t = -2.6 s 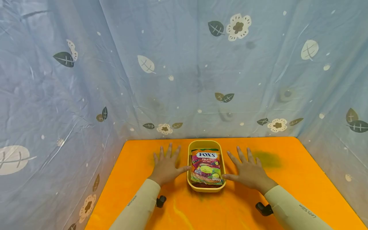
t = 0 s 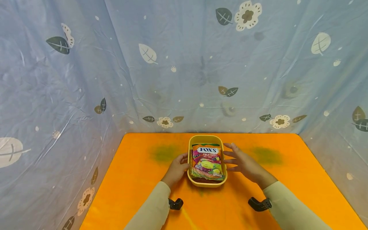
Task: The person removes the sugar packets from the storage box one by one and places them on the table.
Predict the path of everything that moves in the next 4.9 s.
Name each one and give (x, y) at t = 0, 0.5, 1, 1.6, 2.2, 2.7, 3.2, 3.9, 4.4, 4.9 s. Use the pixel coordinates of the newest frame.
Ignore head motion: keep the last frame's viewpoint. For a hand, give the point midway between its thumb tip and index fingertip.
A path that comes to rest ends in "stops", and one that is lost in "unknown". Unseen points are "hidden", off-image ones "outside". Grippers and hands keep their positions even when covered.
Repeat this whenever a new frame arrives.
pink Fox's Fruits candy packet: (207, 162) (207, 162) (205, 161) (204, 160) (204, 160) (205, 159) (208, 157) (217, 153) (223, 153) (231, 153)
right hand: (229, 145) (221, 145) (217, 145) (213, 148) (211, 155) (212, 153) (216, 152) (227, 148) (234, 148) (243, 148)

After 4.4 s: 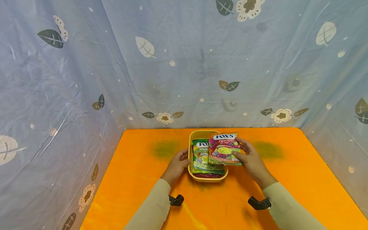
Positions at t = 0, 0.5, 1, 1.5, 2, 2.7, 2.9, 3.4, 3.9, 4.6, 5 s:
pink Fox's Fruits candy packet: (225, 149) (233, 148) (238, 148) (242, 148) (242, 150) (241, 153) stops
right hand: (236, 144) (244, 144) (250, 143) (255, 143) (254, 145) (252, 149) (252, 149) (253, 151) (259, 151) (272, 151) (270, 147)

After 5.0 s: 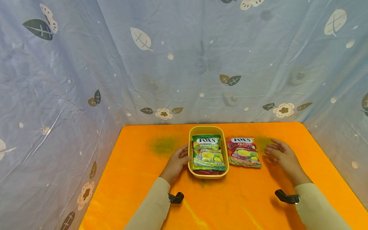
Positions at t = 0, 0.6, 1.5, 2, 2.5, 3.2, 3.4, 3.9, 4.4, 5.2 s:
right hand: (272, 144) (264, 139) (244, 139) (234, 142) (227, 143) (212, 146) (211, 145) (210, 145) (212, 145) (213, 146)

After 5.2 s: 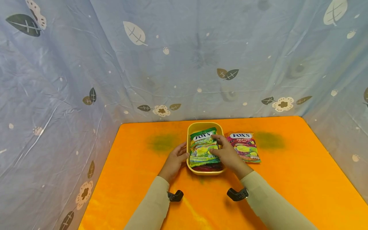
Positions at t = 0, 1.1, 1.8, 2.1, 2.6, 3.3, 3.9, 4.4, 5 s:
green Fox's Spring Tea candy packet: (205, 147) (205, 148) (205, 147) (206, 146) (207, 144) (211, 143) (221, 142) (231, 142) (245, 143)
right hand: (212, 143) (211, 143) (212, 143) (214, 142) (216, 140) (221, 139) (230, 138) (241, 138) (257, 139)

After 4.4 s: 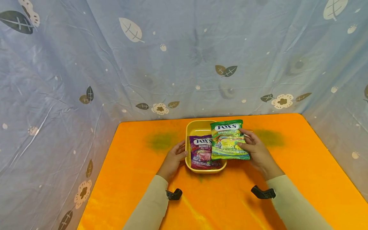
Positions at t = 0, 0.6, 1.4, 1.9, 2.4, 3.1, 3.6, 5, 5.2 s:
green Fox's Spring Tea candy packet: (229, 140) (244, 141) (261, 141) (271, 143) (276, 144) (274, 145) stops
right hand: (239, 135) (256, 136) (275, 137) (285, 139) (292, 140) (286, 139) (290, 142) (297, 140) (290, 138)

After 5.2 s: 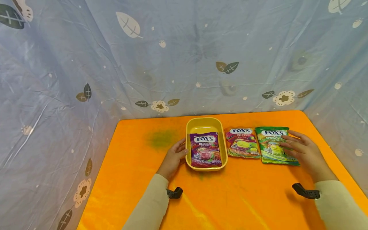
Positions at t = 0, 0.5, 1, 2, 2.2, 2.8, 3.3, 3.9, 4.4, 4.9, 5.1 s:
right hand: (292, 136) (273, 133) (255, 133) (227, 134) (220, 138) (211, 140) (206, 142) (207, 142) stops

